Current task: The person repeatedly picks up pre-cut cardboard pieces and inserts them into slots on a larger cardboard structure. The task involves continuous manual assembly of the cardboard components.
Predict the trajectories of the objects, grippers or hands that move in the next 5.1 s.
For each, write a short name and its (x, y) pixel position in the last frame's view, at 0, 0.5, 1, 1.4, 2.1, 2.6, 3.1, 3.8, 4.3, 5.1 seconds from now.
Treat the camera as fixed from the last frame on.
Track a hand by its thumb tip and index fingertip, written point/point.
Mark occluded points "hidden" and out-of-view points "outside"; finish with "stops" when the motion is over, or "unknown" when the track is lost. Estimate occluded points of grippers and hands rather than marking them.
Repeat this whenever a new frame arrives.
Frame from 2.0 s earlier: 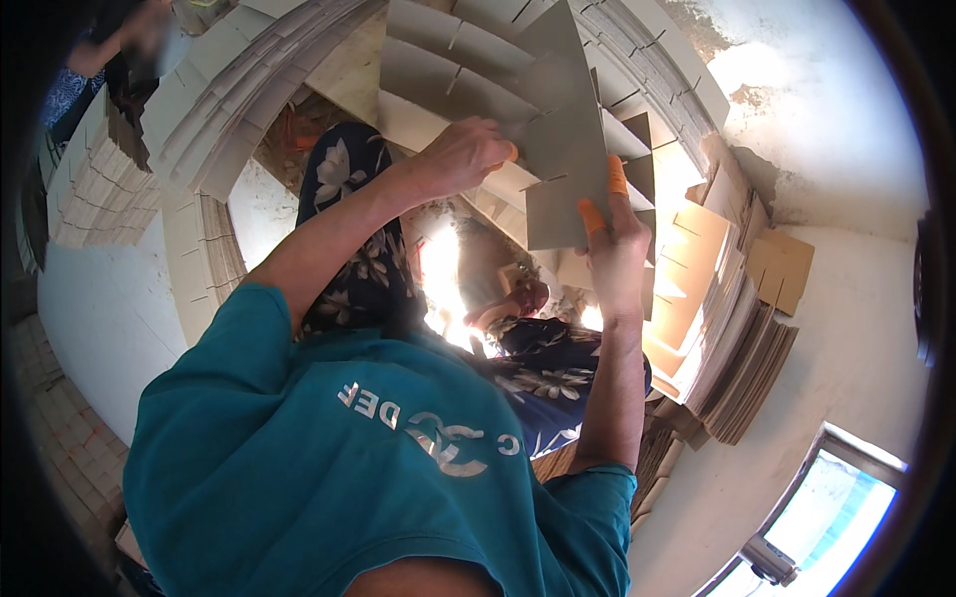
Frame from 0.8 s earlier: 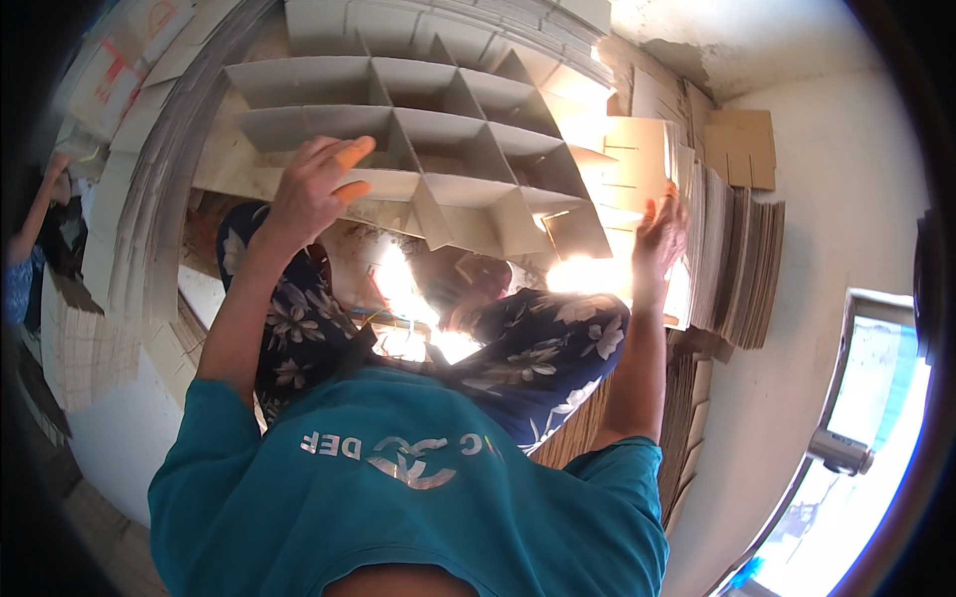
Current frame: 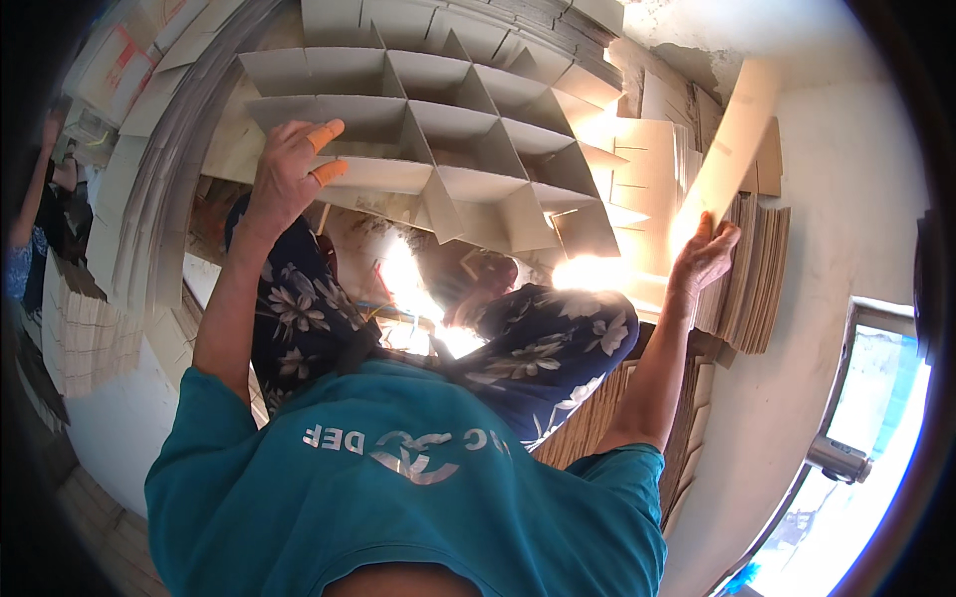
cardboard divider grid: (441, 142) (347, 122) (447, 110) (430, 104) (410, 111) (412, 117) (390, 112) (367, 59) (149, 118) (188, 75)
short slotted cardboard piece: (420, 146) (420, 146) (420, 146) (420, 146) (420, 146) (420, 146) (402, 116) hidden hidden hidden
short slotted cardboard piece: (727, 157) (392, 76) (357, 93) (343, 96) (339, 102) (344, 108) (353, 128) hidden hidden hidden
left hand: (338, 167)/(338, 127) (322, 160)/(320, 142) (325, 157)/(323, 147) (328, 159)/(330, 146) (334, 152)/(335, 140) (338, 149)/(339, 137) (346, 155)/(347, 103) (365, 74)/(362, 65) (166, 119)/(149, 99) (375, 101)/(380, 71)
right hand: (705, 212)/(716, 220) (446, 130)/(466, 51) (396, 131)/(394, 68) (378, 139)/(387, 80) (374, 141)/(360, 106) (380, 148)/(360, 105) (456, 79)/(482, 49) (498, 120)/(505, 92) (660, 228)/(669, 210) (659, 246)/(679, 248)

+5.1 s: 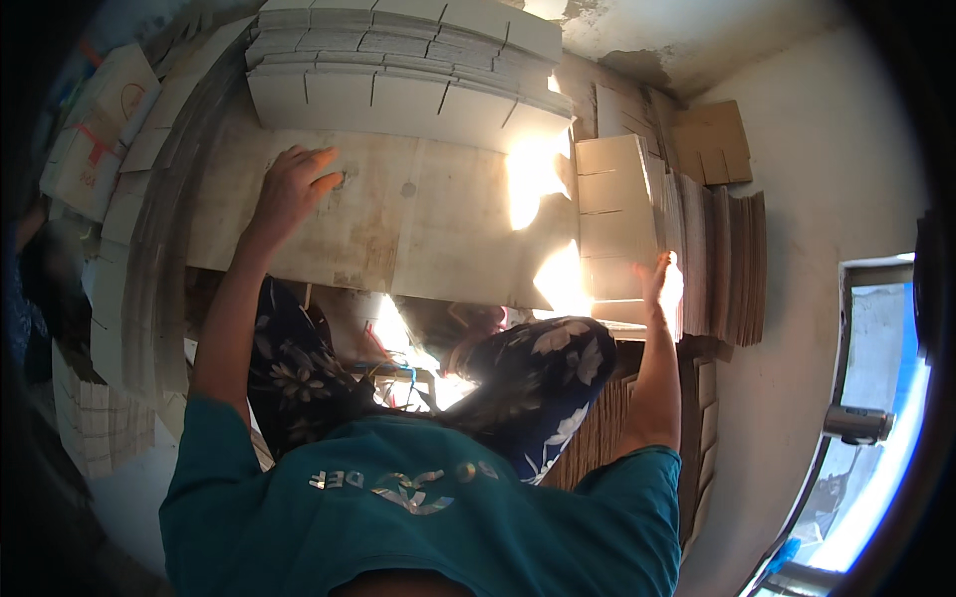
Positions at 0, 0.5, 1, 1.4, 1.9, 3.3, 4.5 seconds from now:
short slotted cardboard piece: (618, 212) (651, 122) (595, 85) (584, 95) (567, 111) (551, 111) (545, 143)
long slotted cardboard strip: (403, 107) (398, 107) (395, 118) (396, 124) (404, 142) (434, 210) (444, 240)
long slotted cardboard strip: hidden hidden hidden (400, 98) (400, 98) (383, 115) (445, 196)
long slotted cardboard strip: hidden hidden hidden hidden hidden (383, 86) (396, 103)
left hand: (331, 180)/(330, 151) (458, 107)/(469, 83) (467, 122)/(477, 117) (476, 136)/(482, 134) (498, 168)/(501, 161) (474, 114)/(482, 109) (461, 98)/(469, 87)
right hand: (636, 260)/(656, 257) (628, 199)/(649, 192) (572, 179)/(613, 153) (571, 185)/(603, 157) (563, 192)/(586, 166) (547, 207)/(579, 173) (546, 246)/(567, 206)

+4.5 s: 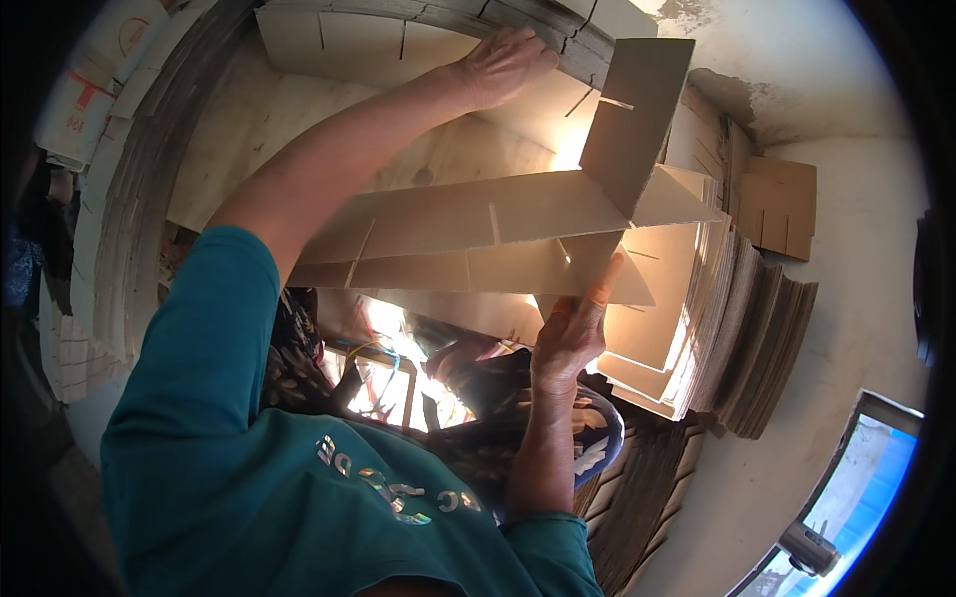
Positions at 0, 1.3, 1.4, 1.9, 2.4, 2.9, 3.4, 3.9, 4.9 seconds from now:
short slotted cardboard piece: (620, 172) (608, 203) (610, 212) (589, 225) (569, 244) (566, 272) stops
long slotted cardboard strip: (456, 272) (429, 312) (427, 321) (413, 326) (414, 320) (403, 294) (402, 292) (388, 276) (383, 269)
long slotted cardboard strip: (471, 212) (446, 247) (446, 258) (433, 261) (433, 256) (400, 236) stops
long slotted cardboard strip: (441, 63) (425, 98) (427, 123) (417, 125) (414, 131) (396, 157) stops
short slotted cardboard piece: (657, 291) (657, 291) (657, 291) (657, 291) (657, 291) (657, 291) (680, 253) (739, 305) (511, 272)
left hand: (523, 75)/(537, 64) (534, 121)/(539, 110) (531, 139)/(535, 125) (523, 135)/(528, 122) (516, 153)/(522, 134) (410, 213)/(414, 161) (380, 277)/(379, 227) (381, 266)/(375, 253) (403, 275)/(392, 265)
right hand: (580, 292)/(622, 260) (565, 332)/(604, 294) (569, 340)/(609, 304) (561, 340)/(603, 303) (565, 358)/(591, 302) (670, 317)/(702, 314) (681, 296)/(689, 297) (717, 345)/(743, 323) (569, 337)/(592, 280)

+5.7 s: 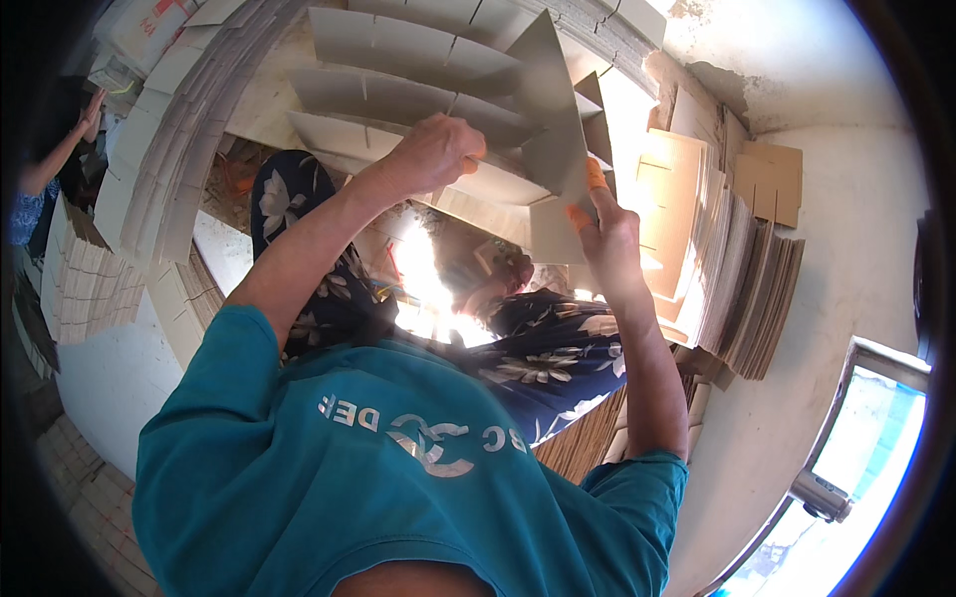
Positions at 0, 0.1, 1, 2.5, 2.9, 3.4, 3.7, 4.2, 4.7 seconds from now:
long slotted cardboard strip: (448, 172) (448, 174) (437, 170) (473, 179) (462, 175) (447, 170) (445, 168) (446, 162) (442, 158)
long slotted cardboard strip: (463, 63) (463, 63) (465, 66) (428, 41) stops
short slotted cardboard piece: (665, 216) (665, 216) (665, 216) (677, 216) (779, 179) (526, 101) (516, 103) (504, 103) (486, 95)
left hand: (470, 165)/(465, 155) (468, 166)/(461, 156) (484, 115)/(487, 103) (453, 167)/(460, 134) (433, 161)/(443, 133) (429, 158)/(433, 156) (435, 154)/(439, 151) (439, 150)/(442, 146) (443, 145)/(444, 142)
right hand: (576, 213)/(582, 174) (572, 214)/(585, 164) (561, 204)/(569, 153) (679, 258)/(695, 263) (751, 249)/(771, 251) (566, 164)/(587, 114) (558, 153)/(575, 105) (554, 163)/(551, 140) (530, 138)/(525, 103)

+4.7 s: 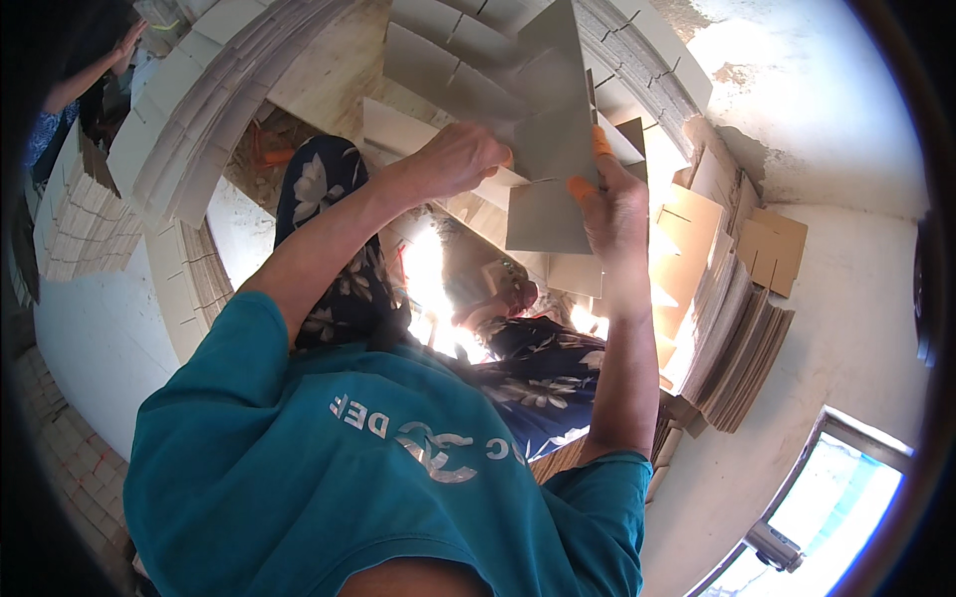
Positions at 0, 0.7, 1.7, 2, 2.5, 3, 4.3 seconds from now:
long slotted cardboard strip: (485, 179) (508, 187) (511, 191) (511, 191) (483, 170) (457, 156) (453, 150)
short slotted cardboard piece: (553, 134) (529, 155) stops
short slotted cardboard piece: (683, 261) (683, 261) (692, 267) (749, 262) (572, 102) (506, 77) (493, 76)
left hand: (490, 167)/(492, 164) (487, 171)/(493, 163) (463, 158)/(475, 126) (439, 143)/(447, 107) (416, 135)/(420, 121) (426, 130)/(431, 120) (434, 129)/(438, 118)
right hand: (578, 182)/(581, 147) (520, 214)/(537, 165) (691, 304)/(691, 315) (740, 313)/(729, 319) (607, 187)/(661, 147) (539, 143)/(582, 96) (519, 146)/(559, 97)

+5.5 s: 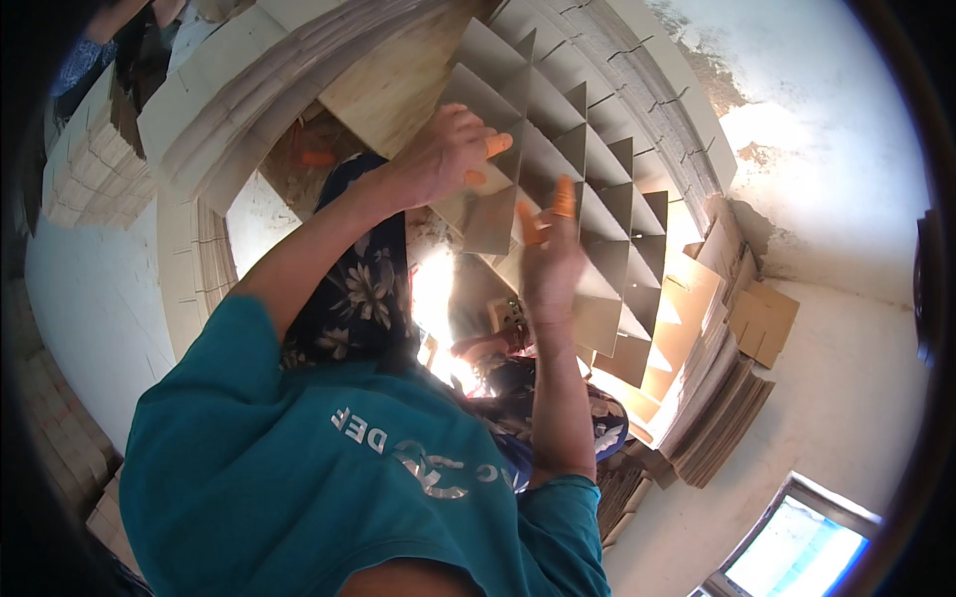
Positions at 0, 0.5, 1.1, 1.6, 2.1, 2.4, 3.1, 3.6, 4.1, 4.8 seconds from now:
cardboard divider grid: hidden (534, 188) (533, 112) (306, 15) outside stops
short slotted cardboard piece: (680, 328) (680, 328) (680, 328) (680, 328) (680, 328) (675, 326) (751, 265) (753, 243) (758, 246) (739, 247)
long slotted cardboard strip: hidden hidden hidden (587, 119) (587, 119) (587, 119) (587, 119) (584, 120) (578, 123) (574, 184)
left hand: (479, 177)/(506, 147) (514, 172)/(574, 137) (531, 133)/(552, 123) (315, 8)/outside (423, 118)/(439, 88) (421, 129)/(439, 105) (608, 163)/(629, 142) (639, 160)/(657, 159) (642, 171)/(652, 176) (642, 264)/(651, 253)
right hand: (520, 214)/(567, 179) (582, 218)/(617, 196) (648, 256)/(684, 239) (679, 355)/(693, 347) (645, 357)/(674, 359) (644, 353)/(678, 359) (699, 298)/(711, 299) (688, 284)/(715, 282) (693, 284)/(725, 283) (668, 276)/(705, 269)

